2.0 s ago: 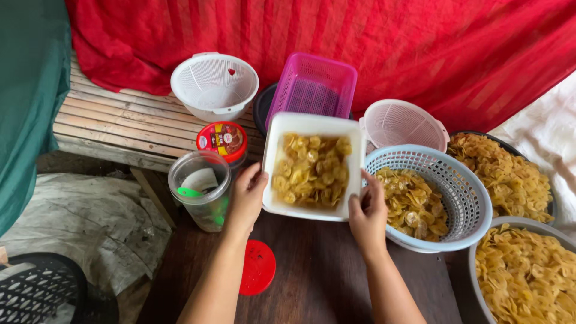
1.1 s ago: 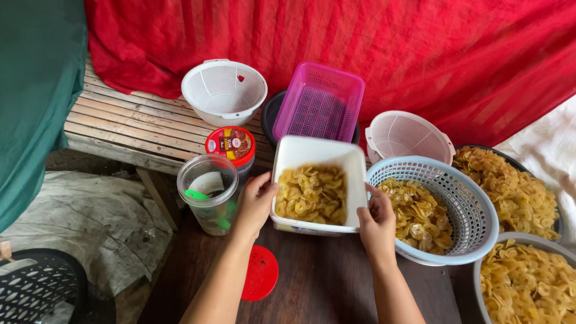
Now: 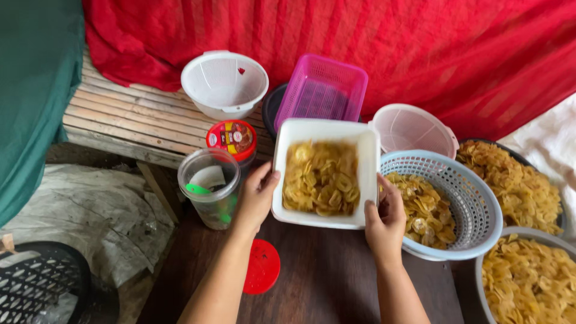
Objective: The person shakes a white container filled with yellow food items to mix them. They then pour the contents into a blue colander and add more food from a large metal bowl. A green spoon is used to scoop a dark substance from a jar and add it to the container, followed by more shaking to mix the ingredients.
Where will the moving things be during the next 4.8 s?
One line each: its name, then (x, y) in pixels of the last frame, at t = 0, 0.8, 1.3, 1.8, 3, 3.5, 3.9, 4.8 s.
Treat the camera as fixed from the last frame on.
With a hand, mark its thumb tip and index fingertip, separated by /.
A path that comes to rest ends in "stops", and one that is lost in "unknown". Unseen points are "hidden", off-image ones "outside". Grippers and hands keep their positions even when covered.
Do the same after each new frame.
white square plastic container of yellow chips: (326, 174) (327, 173) (329, 172) (328, 174) (319, 183) (322, 180) (327, 173) (323, 179)
right hand: (370, 201)/(379, 177) (371, 200)/(382, 176) (373, 202)/(383, 178) (371, 203)/(381, 178) (359, 207)/(364, 182) (362, 209)/(367, 182) (370, 201)/(380, 176) (362, 209)/(368, 181)

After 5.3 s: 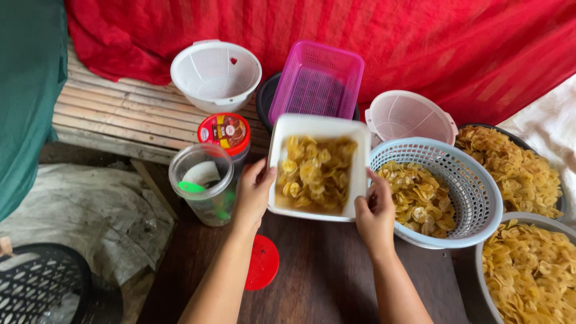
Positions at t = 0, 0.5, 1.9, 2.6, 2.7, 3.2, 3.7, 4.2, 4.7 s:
white square plastic container of yellow chips: (319, 167) (323, 166) (317, 179) (319, 167) (314, 180) (316, 179) (318, 172) (318, 170) (323, 165)
right hand: (361, 201)/(368, 174) (365, 198)/(376, 171) (359, 201)/(363, 175) (362, 199)/(371, 174) (354, 201)/(359, 177) (356, 202)/(359, 175) (360, 201)/(365, 173) (363, 203)/(370, 174) (368, 197)/(380, 171)

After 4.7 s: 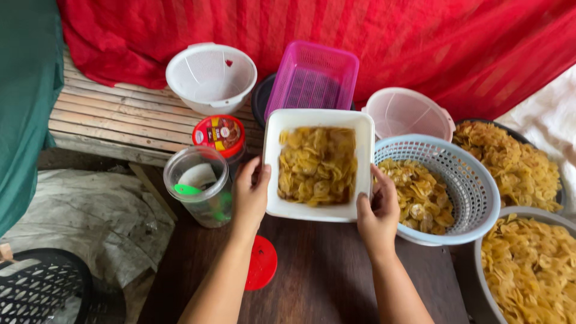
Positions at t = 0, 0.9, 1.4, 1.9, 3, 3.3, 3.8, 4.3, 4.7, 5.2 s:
white square plastic container of yellow chips: (318, 166) (316, 178) (315, 173) (319, 167) (320, 164) (318, 174) (318, 170) (323, 166) (323, 180) (315, 174)
left hand: (268, 172)/(265, 165) (275, 174)/(274, 166) (272, 172)/(272, 165) (270, 171)/(268, 161) (271, 167)/(270, 157) (274, 171)/(275, 163) (271, 171)/(271, 164) (273, 173)/(273, 166) (279, 172)/(277, 167) (271, 169)/(271, 164)
right hand: (364, 197)/(375, 170) (357, 201)/(363, 174) (358, 199)/(363, 173) (362, 199)/(371, 172) (363, 197)/(371, 170) (362, 200)/(366, 174) (364, 201)/(372, 173) (368, 199)/(379, 172) (366, 200)/(369, 172) (358, 201)/(363, 172)

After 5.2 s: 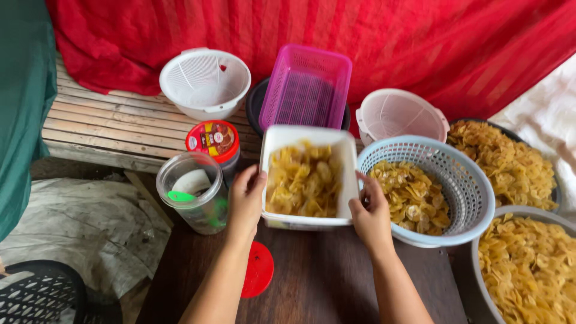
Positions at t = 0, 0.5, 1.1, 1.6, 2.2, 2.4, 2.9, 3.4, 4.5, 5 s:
right hand: (352, 203)/(356, 174) (354, 202)/(360, 174) (351, 203)/(355, 177) (354, 200)/(360, 171) (350, 201)/(353, 174) (357, 201)/(365, 173) (359, 198)/(370, 172) (358, 195)/(367, 168) (360, 196)/(369, 169) (356, 199)/(360, 172)

